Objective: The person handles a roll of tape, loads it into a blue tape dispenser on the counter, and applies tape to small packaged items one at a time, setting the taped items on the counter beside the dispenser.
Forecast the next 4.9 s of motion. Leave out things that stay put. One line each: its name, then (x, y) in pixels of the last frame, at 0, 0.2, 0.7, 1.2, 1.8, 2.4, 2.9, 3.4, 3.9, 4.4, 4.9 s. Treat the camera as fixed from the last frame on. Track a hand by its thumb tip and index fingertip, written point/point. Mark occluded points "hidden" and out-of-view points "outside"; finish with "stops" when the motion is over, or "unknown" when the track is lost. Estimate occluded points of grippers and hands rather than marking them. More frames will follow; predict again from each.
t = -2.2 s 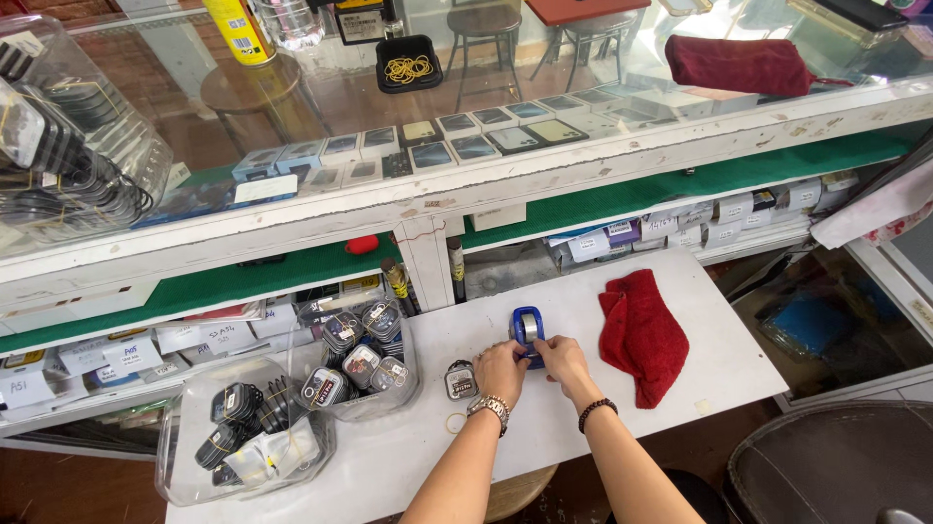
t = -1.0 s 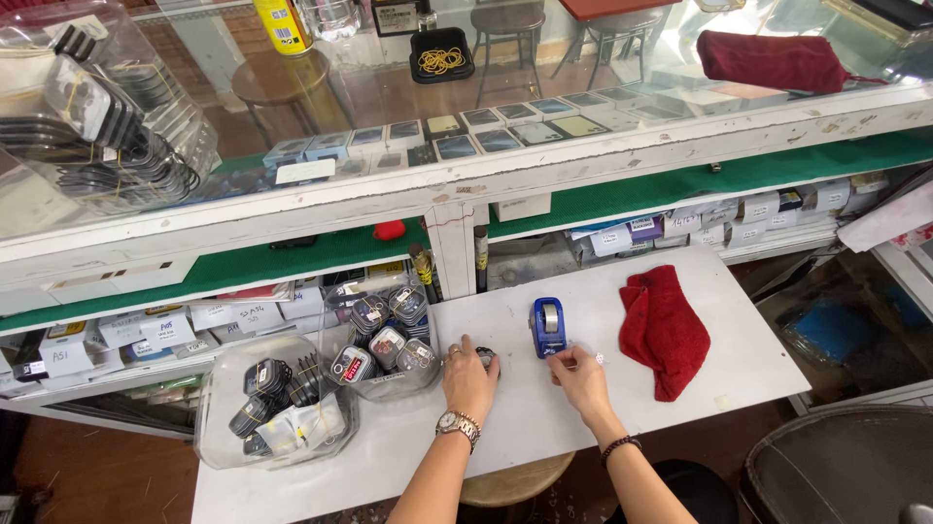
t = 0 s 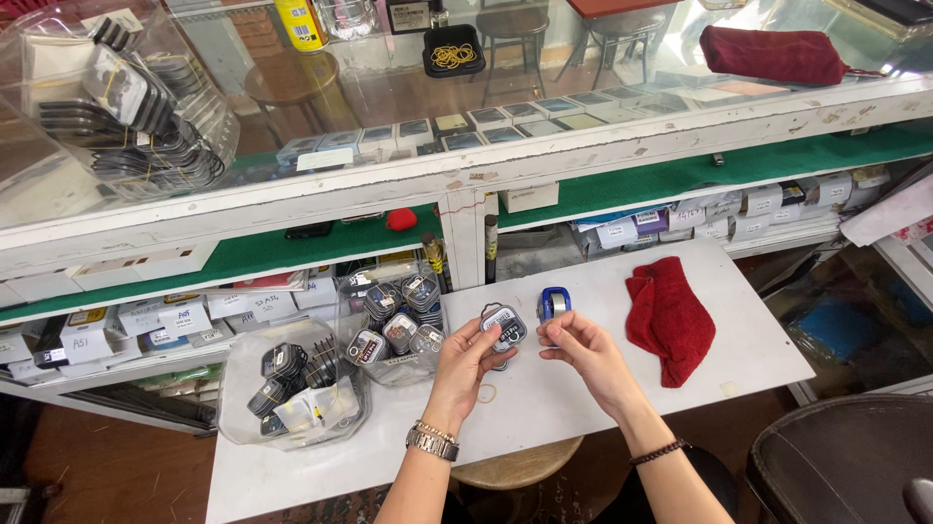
small square plastic case: (503, 326) (498, 320) (501, 321) (504, 323) (492, 334) (490, 331) (486, 330) (474, 328) (484, 326) (526, 374) (531, 376)
left hand: (496, 328)/(506, 319) (491, 325)/(499, 314) (499, 327)/(505, 316) (504, 330)/(508, 318) (500, 334)/(495, 317) (500, 329)/(490, 311) (495, 328)/(480, 312) (486, 320)/(474, 316) (495, 326)/(489, 316) (501, 340)/(472, 323) (546, 348)/(550, 301)
right hand: (554, 327)/(549, 337) (531, 344)/(529, 348) (517, 344)/(522, 349) (516, 344)/(527, 350) (511, 348)/(519, 322) (518, 330)/(523, 310) (522, 338)/(519, 320) (513, 353)/(498, 318) (507, 334)/(494, 326) (526, 370)/(538, 359) (557, 316)/(562, 323)

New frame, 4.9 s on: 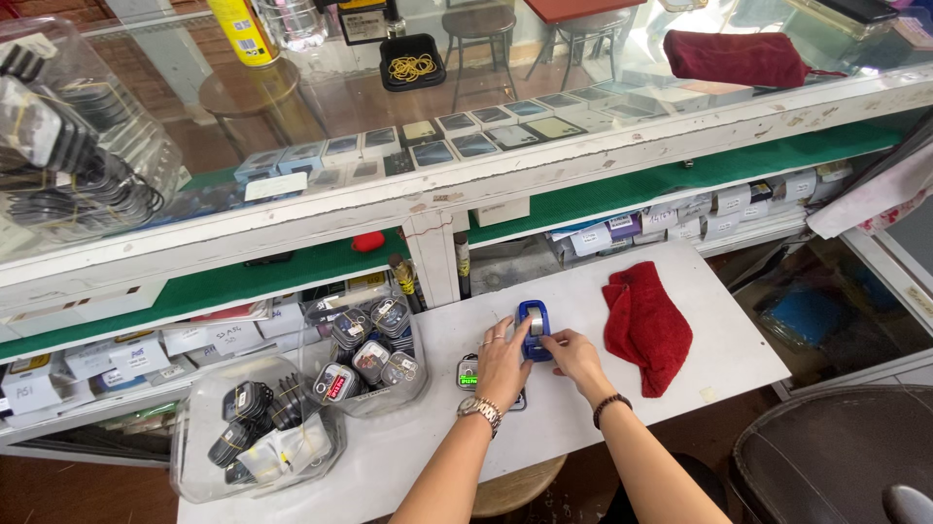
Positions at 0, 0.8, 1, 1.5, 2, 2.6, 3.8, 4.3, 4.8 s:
blue tape dispenser: (534, 329) (546, 321) (529, 315) (514, 330) (515, 330) (505, 336) stops
small square plastic case: (469, 373) (469, 373) (469, 373) (469, 373) (469, 373) (475, 369) (466, 340) (463, 349) (449, 354)
left hand: (528, 364)/(529, 316) (531, 357)/(541, 298) (523, 352)/(553, 303) (526, 358)/(521, 307) (518, 363)/(524, 305) (482, 369)/(460, 355) (467, 338)/(475, 334) (481, 348)/(468, 337) (467, 344)/(441, 321)
right hand: (538, 331)/(543, 337) (543, 341)/(547, 350) (535, 337)/(541, 344) (526, 344)/(530, 353) (523, 348)/(525, 356) (532, 370)/(527, 372) (495, 347)/(504, 321) (490, 351)/(494, 324) (487, 377)/(482, 340)

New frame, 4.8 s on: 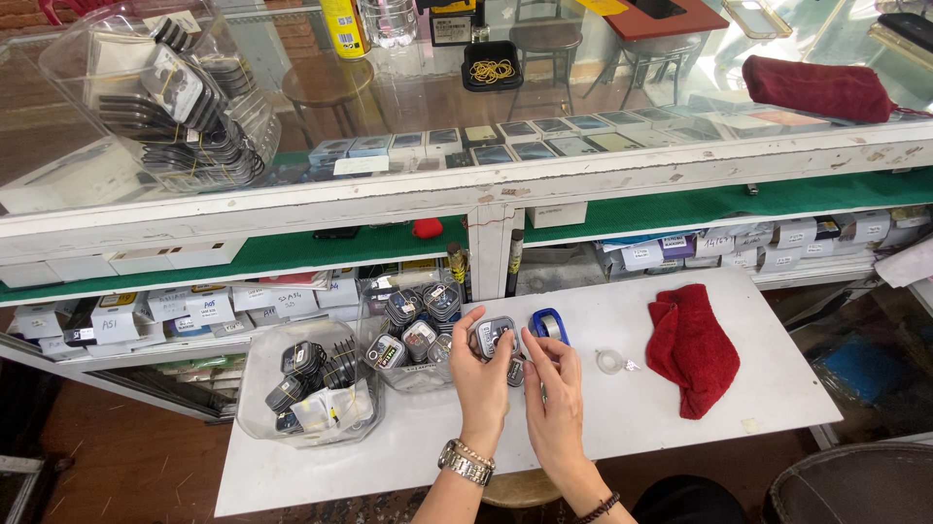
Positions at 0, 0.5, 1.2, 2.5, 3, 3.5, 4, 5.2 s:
small square plastic case: (494, 338) (499, 344) (533, 394) stops
small square plastic case: (515, 373) (515, 373) (486, 350) (550, 319) (553, 312) (531, 315) (519, 329) (514, 338)
left hand: (510, 334)/(487, 309) (513, 342)/(493, 313) (498, 359)/(499, 359) (562, 322)/(541, 312) (568, 312)/(545, 305) (539, 301)/(538, 299) (512, 337)/(511, 306) (515, 341)/(507, 323)
right hand: (526, 367)/(526, 331) (529, 352)/(518, 340) (536, 384)/(539, 363) (553, 328)/(559, 336) (562, 344)/(560, 356) (565, 355)/(563, 362) (541, 349)/(541, 354) (536, 352)/(535, 350)

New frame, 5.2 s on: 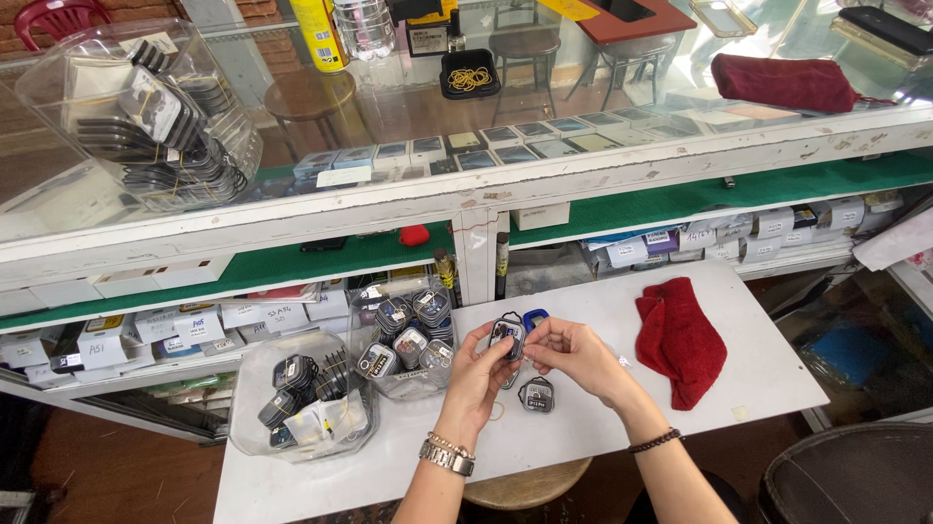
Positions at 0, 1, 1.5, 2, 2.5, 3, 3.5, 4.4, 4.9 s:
small square plastic case: (506, 339) (499, 348) (502, 355) (539, 334) (538, 336) (519, 330) (508, 336) (500, 353) (496, 346)
left hand: (507, 342)/(498, 325) (501, 347)/(502, 337) (509, 350)/(503, 348) (552, 322)/(538, 320) (552, 321)/(537, 315) (527, 309)/(525, 311) (507, 342)/(500, 323) (514, 354)/(520, 340) (513, 344)/(516, 330)
right hand: (528, 352)/(527, 350) (517, 352)/(509, 353) (551, 346)/(556, 336) (540, 340)/(547, 341) (553, 355)/(552, 365) (542, 348)/(542, 363) (569, 348)/(563, 352) (522, 354)/(535, 347) (540, 330)/(540, 303)

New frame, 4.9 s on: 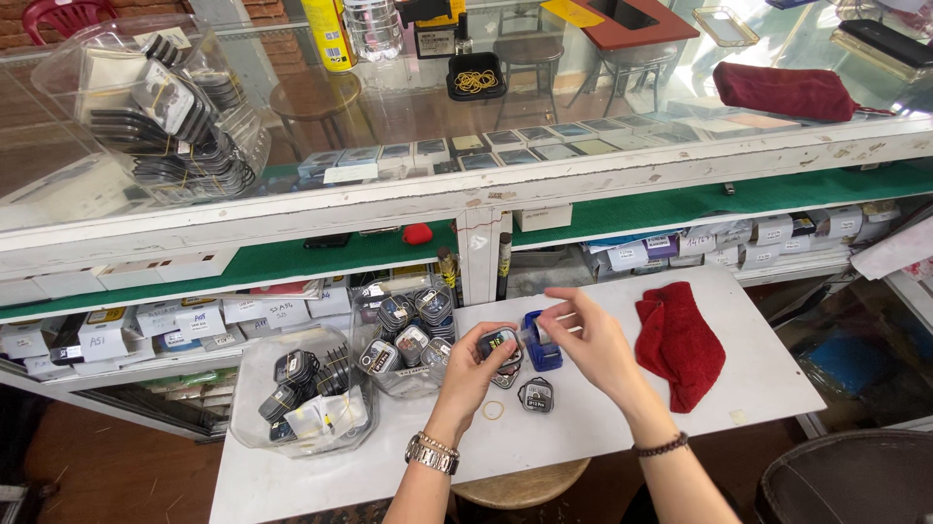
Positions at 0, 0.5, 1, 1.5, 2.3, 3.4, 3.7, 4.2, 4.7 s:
small square plastic case: (497, 345) (494, 339) (493, 339) (538, 367) (533, 397) stops
small square plastic case: (506, 374) (506, 374) (506, 374) (506, 374) (504, 367) (526, 353) (523, 351) (522, 349) (515, 344)
left hand: (514, 343)/(517, 329) (506, 335)/(502, 329) (502, 333)/(497, 328) (499, 325)/(498, 319) (509, 371)/(493, 354) (527, 339)/(530, 342) (524, 335)/(527, 339) (523, 331)/(526, 335) (514, 336)/(517, 337)
right hand: (541, 329)/(541, 303) (529, 332)/(538, 308) (514, 348)/(511, 328) (544, 353)/(541, 360) (538, 384)/(532, 378) (540, 336)/(545, 351) (546, 346)/(547, 360) (544, 351)/(543, 366) (567, 352)/(558, 358)

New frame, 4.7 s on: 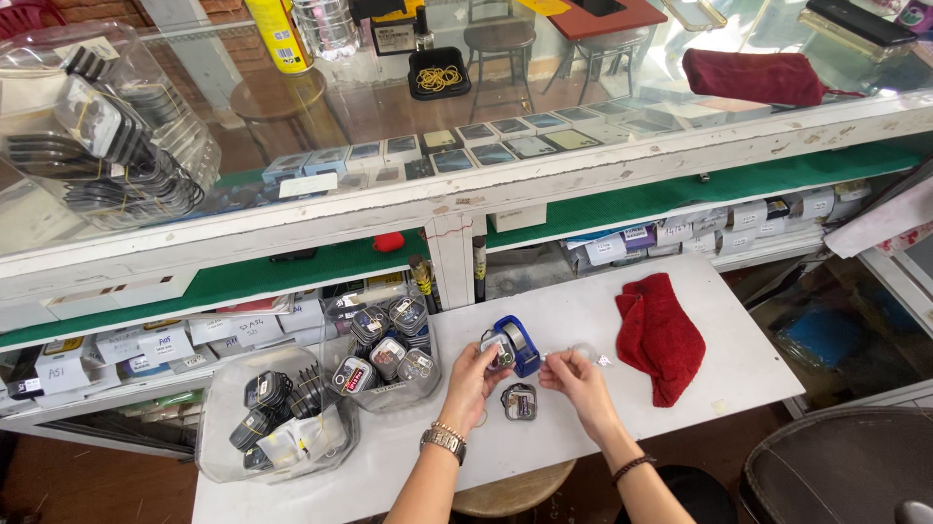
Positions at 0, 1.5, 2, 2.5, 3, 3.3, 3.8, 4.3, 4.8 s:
small square plastic case: (497, 351) (473, 342) (469, 328) (482, 358) (489, 357) (506, 357) (511, 360) (510, 361) (502, 345)
left hand: (496, 341)/(500, 340) (485, 333)/(481, 324) (484, 324)/(473, 317) (493, 345)/(496, 345) (504, 352)/(490, 342) (524, 367)/(517, 345) (519, 371)/(513, 358) (519, 372)/(512, 357) (515, 353)/(509, 333)
right hand: (551, 353)/(542, 360) (504, 327)/(505, 308) (496, 329)/(488, 323) (502, 359)/(500, 351) (530, 341)/(530, 342) (514, 342)/(529, 339) (525, 347)/(530, 354) (526, 353)/(526, 364) (549, 356)/(546, 357)

